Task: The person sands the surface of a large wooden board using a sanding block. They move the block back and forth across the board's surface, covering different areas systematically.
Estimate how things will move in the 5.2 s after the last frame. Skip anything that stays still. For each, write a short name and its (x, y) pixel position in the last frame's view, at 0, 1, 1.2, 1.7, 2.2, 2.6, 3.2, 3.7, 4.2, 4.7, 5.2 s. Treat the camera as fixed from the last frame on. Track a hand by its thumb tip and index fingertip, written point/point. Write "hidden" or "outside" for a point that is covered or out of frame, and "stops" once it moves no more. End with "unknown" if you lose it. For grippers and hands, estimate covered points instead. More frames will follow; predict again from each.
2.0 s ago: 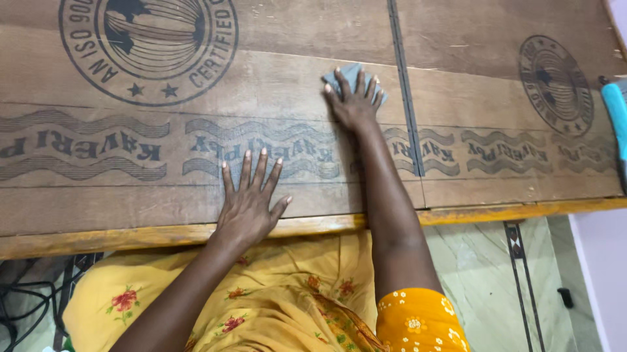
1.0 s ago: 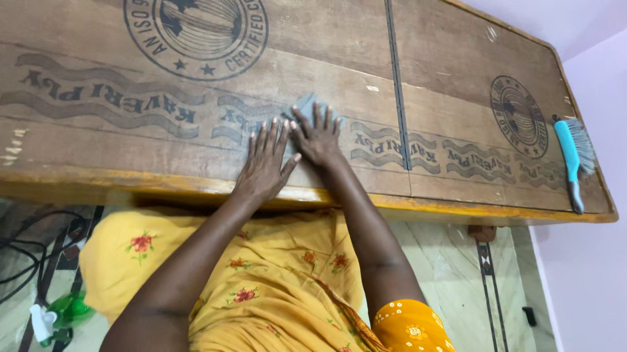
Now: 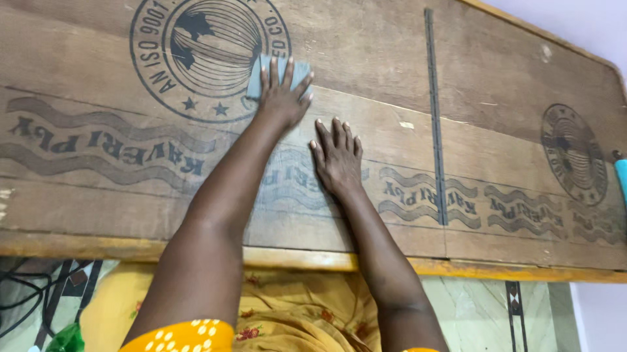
grey folded sanding cloth: (277, 79) (154, 0) (113, 25) (191, 114) (276, 163) (381, 126) (196, 118) (344, 81) (367, 107) (85, 105) (352, 31)
left hand: (312, 95)/(312, 72) (197, 3)/outside (164, 25)/(144, 1) (237, 122)/(226, 91) (255, 160)/(242, 121) (217, 142)/(192, 116) (165, 121)/(139, 110) (164, 124)/(143, 108) (167, 123)/(148, 108) (99, 107)/(63, 107) (126, 115)/(105, 106)
right hand: (313, 144)/(320, 121) (318, 136)/(327, 113) (316, 137)/(325, 114) (315, 131)/(322, 109) (287, 157)/(284, 133) (365, 125)/(384, 115) (185, 139)/(188, 101) (325, 84)/(336, 72) (342, 103)/(363, 90) (105, 136)/(77, 106) (337, 33)/(345, 21)

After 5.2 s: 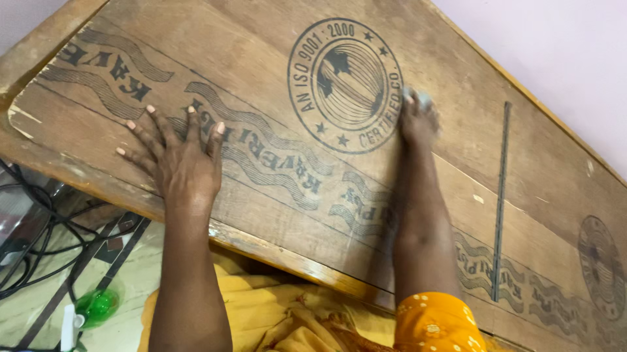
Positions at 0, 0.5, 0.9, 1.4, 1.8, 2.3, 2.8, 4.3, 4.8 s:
grey folded sanding cloth: (418, 105) (442, 194) (259, 120) (115, 103) (274, 211) (457, 285) (481, 317) (457, 196) (455, 193)
left hand: (220, 129)/(193, 109) (228, 140)/(204, 113) (223, 136)/(200, 113) (145, 116)/(115, 98) (252, 157)/(230, 134) (350, 246)/(342, 211) (353, 248)/(347, 211) (353, 249)/(350, 211) (356, 245)/(353, 208)
right hand: (407, 103)/(413, 93) (426, 190)/(440, 178) (238, 142)/(237, 109) (111, 149)/(88, 108) (271, 239)/(257, 217) (445, 284)/(455, 271) (446, 302)/(460, 301) (446, 193)/(456, 184) (442, 195)/(448, 183)

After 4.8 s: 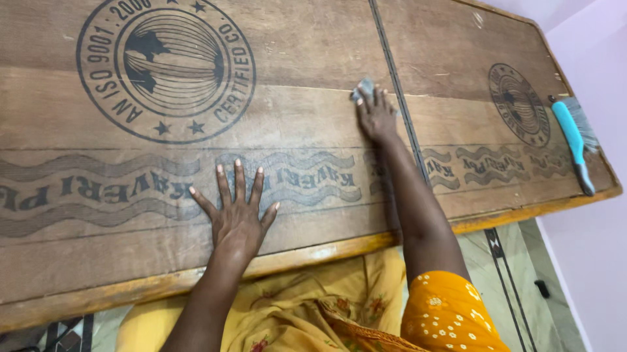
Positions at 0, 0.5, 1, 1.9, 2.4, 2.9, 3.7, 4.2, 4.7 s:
grey folded sanding cloth: (369, 96) (287, 177) (350, 49) (230, 132) (275, 3) (228, 172) outside (215, 178) (291, 16)
left hand: (277, 204)/(259, 169) (272, 197)/(253, 163) (271, 190)/(256, 157) (228, 189)/(200, 156) (231, 183)/(207, 143) (213, 173)/(176, 140) (163, 169)/(117, 135) (165, 177)/(122, 144) (168, 173)/(127, 141)
right hand: (358, 104)/(360, 88) (282, 199)/(273, 175) (336, 52)/(339, 37) (227, 155)/(216, 131) (259, 10)/outside (207, 207)/(194, 178) outside (211, 202)/(199, 176) (275, 24)/(278, 2)

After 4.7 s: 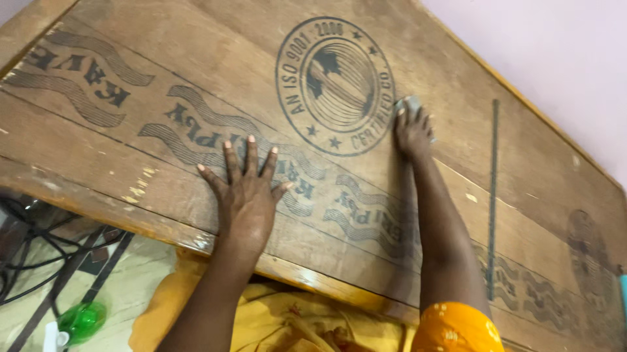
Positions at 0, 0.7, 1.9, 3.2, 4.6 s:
grey folded sanding cloth: (412, 114) (253, 68) (186, 34) (364, 196) (374, 245)
left hand: (289, 186)/(274, 148) (273, 164)/(236, 128) (225, 133)/(168, 113) (256, 183)/(236, 142) (263, 176)/(242, 138)
right hand: (398, 115)/(406, 101) (245, 89)/(242, 64) (156, 45)/(168, 14) (342, 199)/(358, 182) (362, 250)/(362, 225)

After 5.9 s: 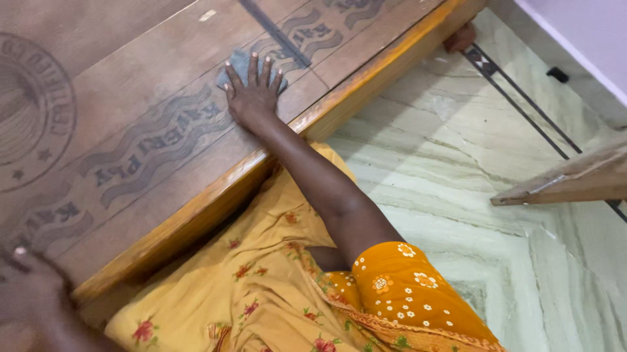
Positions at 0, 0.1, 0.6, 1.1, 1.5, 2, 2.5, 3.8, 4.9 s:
grey folded sanding cloth: (250, 75) (213, 99) (161, 103) (179, 92) (105, 215) (84, 126) (6, 139) (78, 134) outside
left hand: (23, 249)/outside (23, 250)/outside (20, 256)/outside (23, 258)/outside (84, 226)/(52, 213) (115, 118)/(86, 97) (32, 127)/outside (104, 127)/(77, 113) outside
right hand: (221, 89)/(222, 65) (189, 118)/(186, 93) (143, 124)/(135, 108) (151, 107)/(155, 80) (105, 130)/(100, 107) (128, 121)/(117, 94) (126, 111)/(121, 82) (137, 94)/(141, 80) (136, 98)/(136, 77)

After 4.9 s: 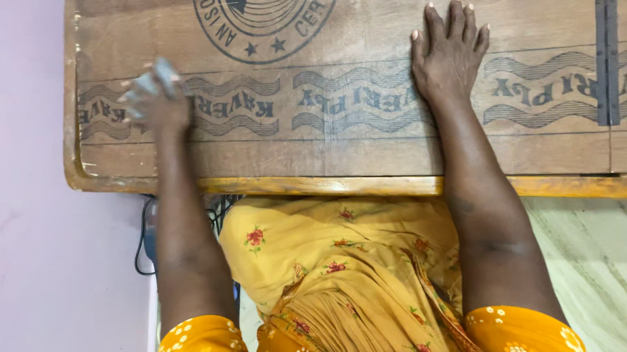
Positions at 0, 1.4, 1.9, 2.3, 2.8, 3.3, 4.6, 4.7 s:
grey folded sanding cloth: (153, 92) (121, 123) (255, 120) (317, 131) (322, 132) (367, 115) (425, 150) (472, 150)
left hand: (176, 77)/(149, 66) (145, 114)/(117, 97) (286, 119)/(260, 91) (285, 119)/(267, 93) (303, 127)/(293, 123) (344, 134)/(307, 110) (400, 171)/(422, 140) (438, 166)/(470, 139)
right hand: (416, 34)/(431, 8) (434, 20)/(442, 2) (418, 29)/outside (396, 111)/(395, 84) (339, 142)/(354, 103) (406, 116)/(414, 95) (429, 179)/(434, 138) (472, 181)/(480, 137)

